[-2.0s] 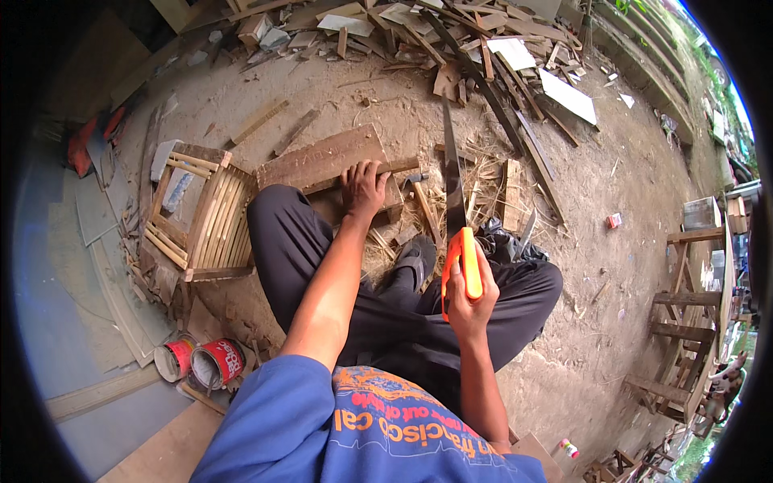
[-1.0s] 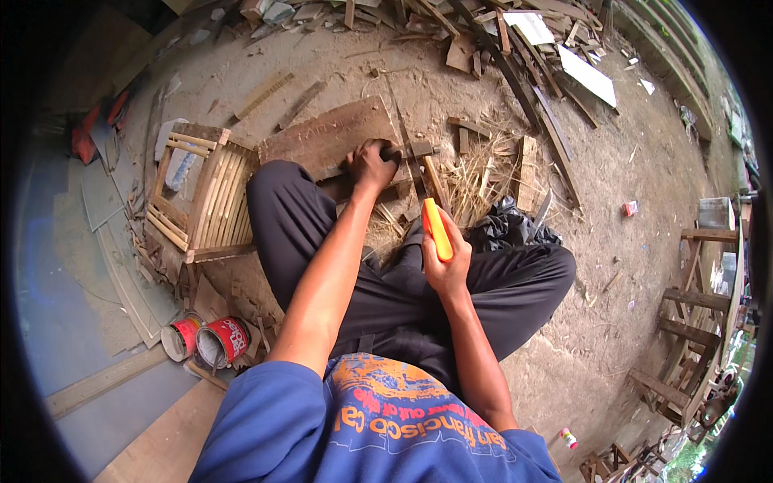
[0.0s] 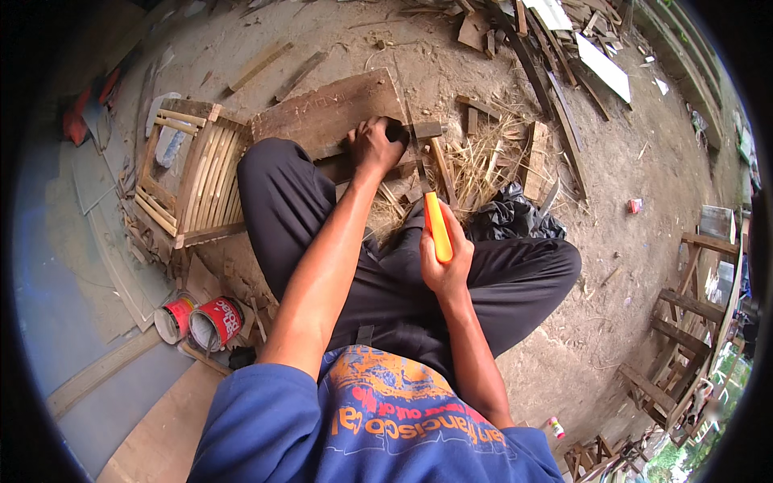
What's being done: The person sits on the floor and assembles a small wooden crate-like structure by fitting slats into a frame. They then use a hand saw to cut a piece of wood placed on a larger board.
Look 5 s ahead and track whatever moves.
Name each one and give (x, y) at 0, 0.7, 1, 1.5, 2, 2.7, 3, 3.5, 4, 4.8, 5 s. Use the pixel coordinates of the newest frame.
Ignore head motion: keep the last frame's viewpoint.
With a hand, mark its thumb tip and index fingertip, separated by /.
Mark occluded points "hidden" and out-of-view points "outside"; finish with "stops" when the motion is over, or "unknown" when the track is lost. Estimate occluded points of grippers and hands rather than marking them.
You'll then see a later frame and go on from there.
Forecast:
hand saw with orange handle: (425, 181) (428, 181) (427, 180) (431, 199) (432, 178) (428, 183) (434, 204) (437, 179) (437, 202) (439, 207) (431, 170)
right hand: (427, 231)/(441, 199) (428, 232)/(442, 202) (430, 229)/(444, 196) (437, 250)/(449, 217) (437, 228)/(451, 196) (433, 233)/(446, 202) (442, 255)/(454, 219) (447, 240)/(459, 205) (446, 253)/(458, 218) (444, 262)/(459, 225) (437, 235)/(451, 198)

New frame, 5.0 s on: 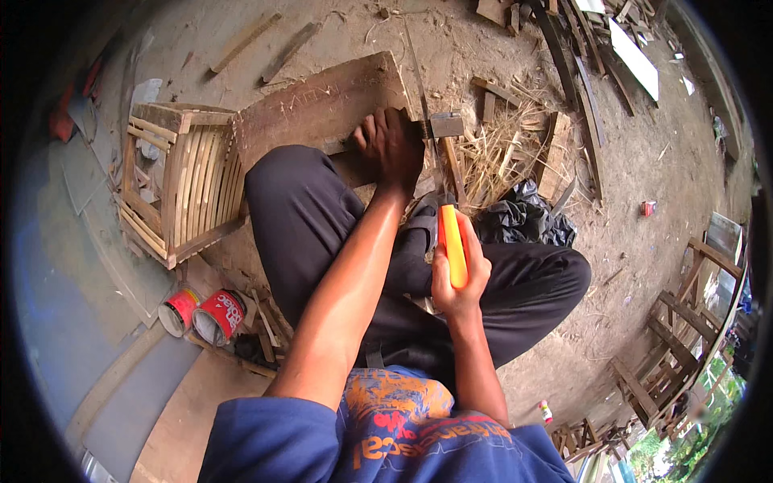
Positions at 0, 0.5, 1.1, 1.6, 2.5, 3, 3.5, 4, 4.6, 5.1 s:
hand saw with orange handle: (441, 187) (448, 237) (446, 183) (482, 165) (459, 197) (442, 184) (444, 189) (448, 209) (453, 216) (457, 190)
narrow dark wood strip: (394, 134) (393, 135) (396, 136) (403, 126) (395, 134) (392, 144) (395, 149) (394, 152) (396, 152) (399, 145)
left hand: (404, 128)/(396, 122) (401, 122)/(394, 116) (403, 128)/(398, 120) (412, 111)/(404, 114) (376, 87)/(356, 78) (372, 99)/(359, 83) (376, 101)/(363, 85) (382, 110)/(365, 85) (385, 109)/(368, 82) (382, 103)/(363, 79)
right hand: (443, 264)/(461, 224) (452, 294)/(466, 260) (449, 258)/(466, 220) (478, 233)/(503, 197) (455, 257)/(458, 262) (438, 243)/(452, 256) (438, 258)/(449, 260) (449, 273)/(450, 267) (454, 271)/(452, 269) (462, 269)/(461, 264)

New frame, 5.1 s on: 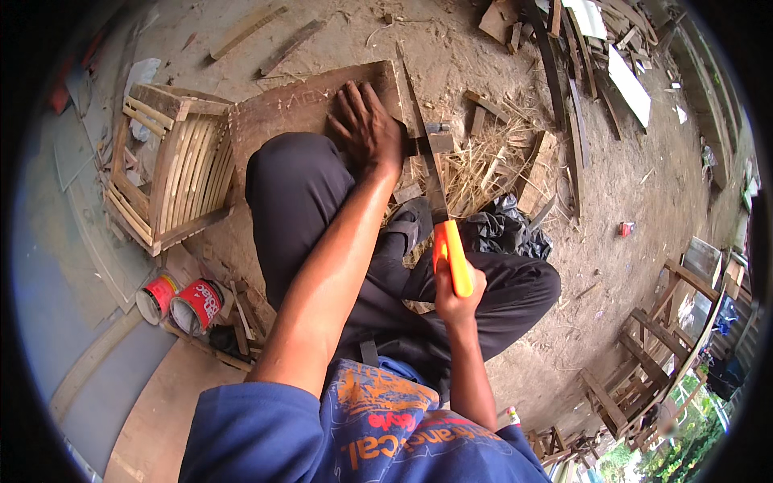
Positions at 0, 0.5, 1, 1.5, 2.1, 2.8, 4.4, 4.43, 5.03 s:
hand saw with orange handle: (438, 199) (437, 232) (445, 250) (450, 275) (447, 247) (452, 243) (415, 228) (417, 227) (422, 219)
narrow dark wood strip: (386, 151) (384, 151) (384, 143) (398, 153) (395, 160) (397, 157) (406, 122) (406, 121) (391, 117)
left hand: (374, 109)/(359, 84) (375, 110)/(358, 82) (377, 101)/(360, 77) (387, 112)/(368, 89) (389, 118)/(370, 93) (390, 118)/(373, 91) (410, 122)/(387, 96) (406, 121)/(382, 95) (393, 94)/(365, 63)
right hand: (438, 274)/(437, 270) (440, 296)/(438, 295) (446, 316)/(447, 315) (441, 329)/(443, 335) (441, 316)/(446, 322) (450, 308)/(453, 313) (399, 265)/(412, 269) (397, 262)/(411, 266) (403, 264)/(417, 268)

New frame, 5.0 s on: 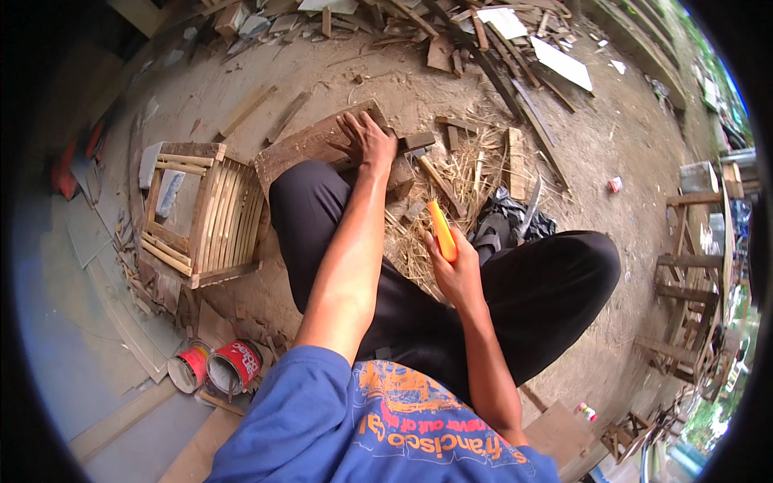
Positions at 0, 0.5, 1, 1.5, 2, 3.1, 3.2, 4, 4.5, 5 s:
hand saw with orange handle: (431, 197) (439, 197) (436, 153) (437, 168) (432, 184) (449, 170) (444, 171) (435, 159) (439, 158) (432, 165)
narrow dark wood strip: (386, 149) (376, 173) stops
left hand: (383, 130)/(356, 112) (371, 135)/(339, 127) (374, 145)/(342, 135) (378, 144)/(346, 133) (379, 142)/(346, 133) (377, 142)/(346, 131) (377, 142)/(346, 131) (372, 138)/(343, 128) (377, 139)/(346, 130) (377, 141)/(346, 132)
right hand: (427, 237)/(440, 243) (441, 234)/(458, 240) (449, 166)/(469, 177) (452, 182)/(465, 194) (445, 200)/(465, 208) (462, 186)/(480, 195) (456, 188)/(475, 193) (446, 179)/(460, 185) (448, 178)/(462, 188) (431, 184)/(446, 194)

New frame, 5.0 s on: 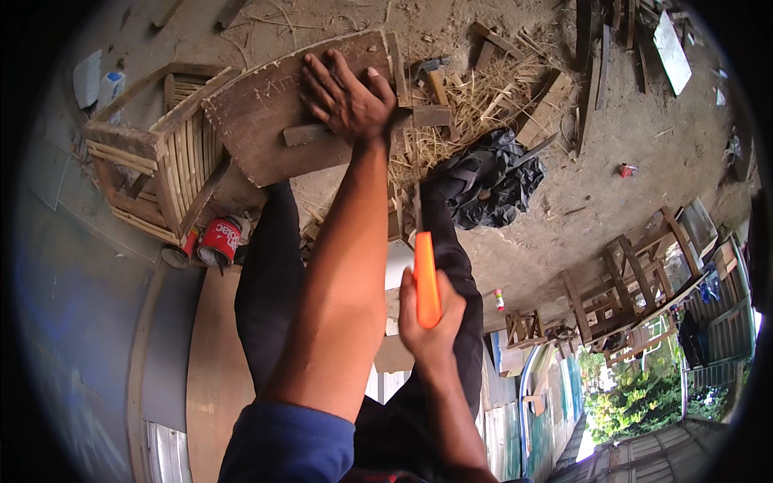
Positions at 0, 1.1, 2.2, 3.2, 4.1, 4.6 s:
hand saw with orange handle: (420, 217) (420, 245) (428, 241) (422, 235) (433, 260) (425, 178)
right hand: (403, 276)/(412, 289) (402, 297)/(412, 304) (419, 299)/(422, 304) (418, 293)/(415, 283) (425, 325)/(428, 325) (423, 241)/(420, 226)

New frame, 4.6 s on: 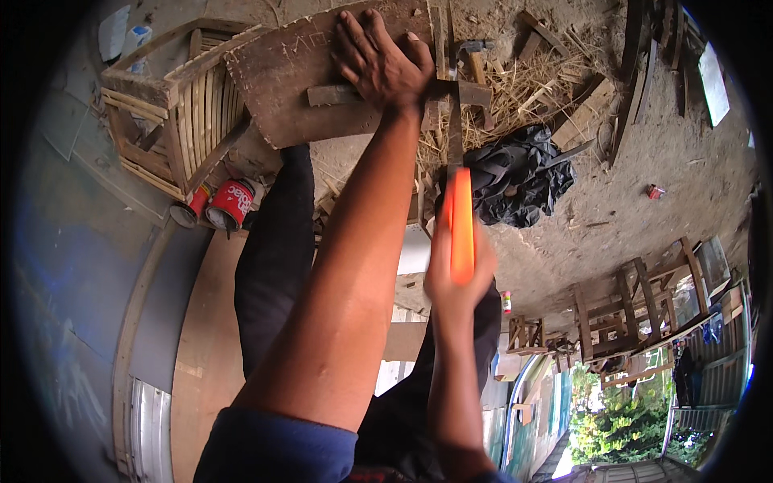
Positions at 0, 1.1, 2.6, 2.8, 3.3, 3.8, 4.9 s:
hand saw with orange handle: (457, 157) (442, 236) (456, 171) (443, 260) (447, 209) (455, 192) (444, 102)
right hand: (446, 225)/(444, 209) (429, 305)/(426, 292) (427, 255)/(434, 251) (416, 328)/(423, 320) (422, 294)/(424, 290) (433, 266)/(431, 269) (417, 185)/(428, 177)

